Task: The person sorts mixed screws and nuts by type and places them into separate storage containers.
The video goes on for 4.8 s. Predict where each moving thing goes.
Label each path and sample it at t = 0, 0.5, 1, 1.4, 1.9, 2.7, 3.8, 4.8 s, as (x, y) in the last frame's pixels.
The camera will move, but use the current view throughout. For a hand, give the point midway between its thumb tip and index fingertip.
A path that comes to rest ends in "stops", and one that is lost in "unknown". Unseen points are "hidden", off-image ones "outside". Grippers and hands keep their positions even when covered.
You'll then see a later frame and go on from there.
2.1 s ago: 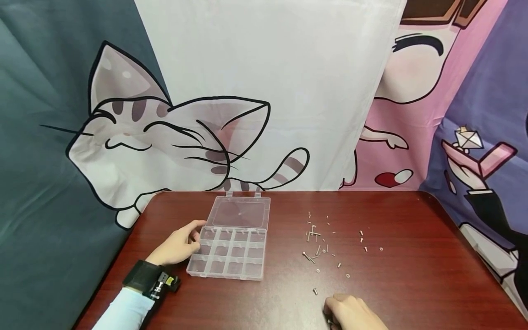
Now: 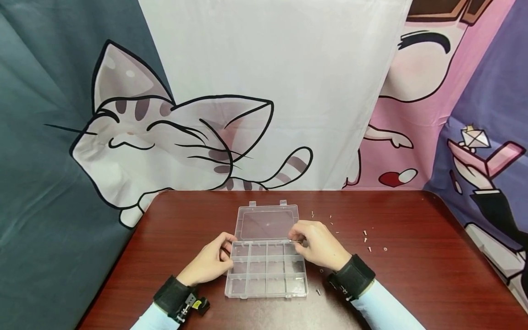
long silver screw: hidden hidden hidden hidden (305, 251) (298, 240) (292, 244) (295, 251)

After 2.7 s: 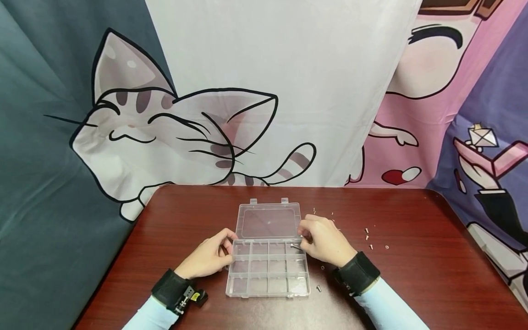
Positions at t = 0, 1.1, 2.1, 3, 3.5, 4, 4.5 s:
long silver screw: (300, 237) (295, 241) (297, 248) stops
silver screw: hidden hidden hidden (314, 230) (313, 232) (312, 235) (304, 255)
left hand: (228, 249) (229, 250) (225, 252) (227, 261) stops
right hand: (299, 239) (290, 242) (289, 234) (308, 232) (310, 235) (308, 238) (298, 256)

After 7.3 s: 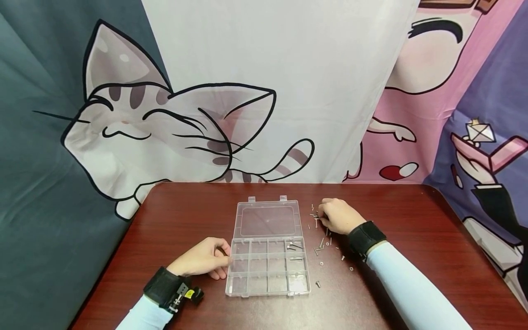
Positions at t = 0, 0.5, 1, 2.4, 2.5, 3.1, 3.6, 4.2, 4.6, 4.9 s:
silver screw: (318, 217) (318, 219) (306, 234) (296, 261) stops
right hand: (316, 219) (315, 221) (303, 236) (282, 267) (285, 264) (307, 249) (313, 243) stops

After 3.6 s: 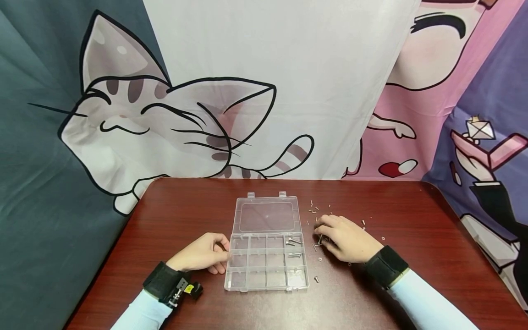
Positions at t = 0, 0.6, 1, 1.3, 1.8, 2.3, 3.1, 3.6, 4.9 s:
silver screw: (320, 239) (318, 240) (318, 239) (317, 238) (305, 243) (297, 253) (294, 265) stops
right hand: (312, 239) (313, 240) (313, 239) (315, 239) (302, 247) (292, 255) (282, 263) (291, 249) (311, 221)

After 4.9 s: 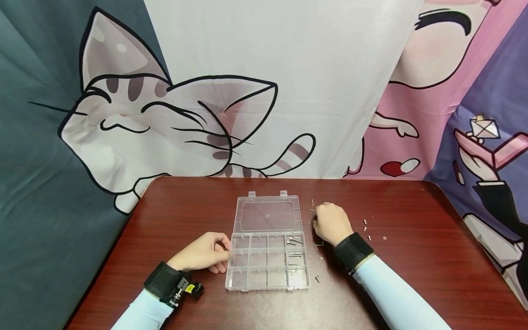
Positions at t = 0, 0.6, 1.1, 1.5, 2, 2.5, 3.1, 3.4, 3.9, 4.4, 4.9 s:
silver screw: (314, 220) (313, 220) (313, 226) (302, 248) (297, 274) (303, 288) (308, 292) (307, 281) (304, 262) (302, 262) (298, 271)
right hand: (312, 220) (312, 220) (307, 228) (296, 251) (293, 276) (298, 290) (301, 292) (296, 280) (291, 258) (289, 259) (280, 275)

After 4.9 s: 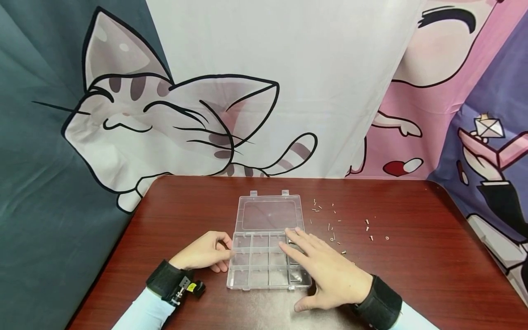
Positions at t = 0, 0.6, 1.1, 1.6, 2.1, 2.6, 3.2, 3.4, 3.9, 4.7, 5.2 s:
silver screw: (300, 270) (295, 281) stops
silver screw: (321, 244) (321, 244) (321, 244) (320, 245) (320, 245) (319, 247) (317, 245) (316, 246) (317, 246) (311, 251) (305, 260)
right hand: (282, 274) (306, 243) (312, 245) (314, 247) (317, 246) (318, 246) (310, 247) (309, 246) (314, 247) (310, 254) (300, 262)

